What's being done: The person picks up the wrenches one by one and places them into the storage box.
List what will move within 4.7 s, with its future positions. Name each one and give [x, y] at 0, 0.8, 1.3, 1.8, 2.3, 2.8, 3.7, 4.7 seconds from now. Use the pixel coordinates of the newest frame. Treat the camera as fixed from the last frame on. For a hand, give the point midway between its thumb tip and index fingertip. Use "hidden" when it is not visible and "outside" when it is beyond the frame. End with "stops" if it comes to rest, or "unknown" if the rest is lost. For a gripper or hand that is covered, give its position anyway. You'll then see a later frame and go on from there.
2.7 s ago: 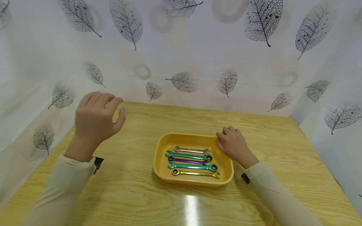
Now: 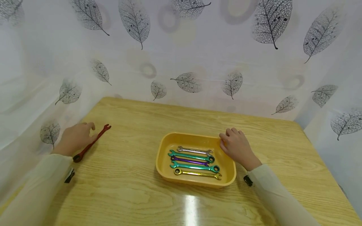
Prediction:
left hand: [96, 133] [95, 141] [94, 143] [93, 145] [92, 145] stops

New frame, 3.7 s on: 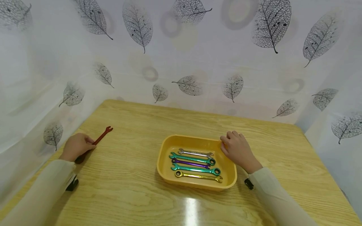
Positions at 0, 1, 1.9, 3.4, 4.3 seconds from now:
red wrench: [94, 144] [94, 144] [95, 144] [100, 141] [113, 139]
left hand: [94, 147] [93, 148] [94, 147] [99, 144] [112, 142]

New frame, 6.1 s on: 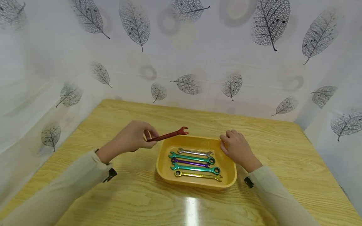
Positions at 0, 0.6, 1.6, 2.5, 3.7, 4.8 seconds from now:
red wrench: [159, 138] [183, 144] [197, 158] [202, 174] [198, 179] [197, 180]
left hand: [156, 142] [178, 148] [193, 161] [199, 175] [196, 181] [193, 181]

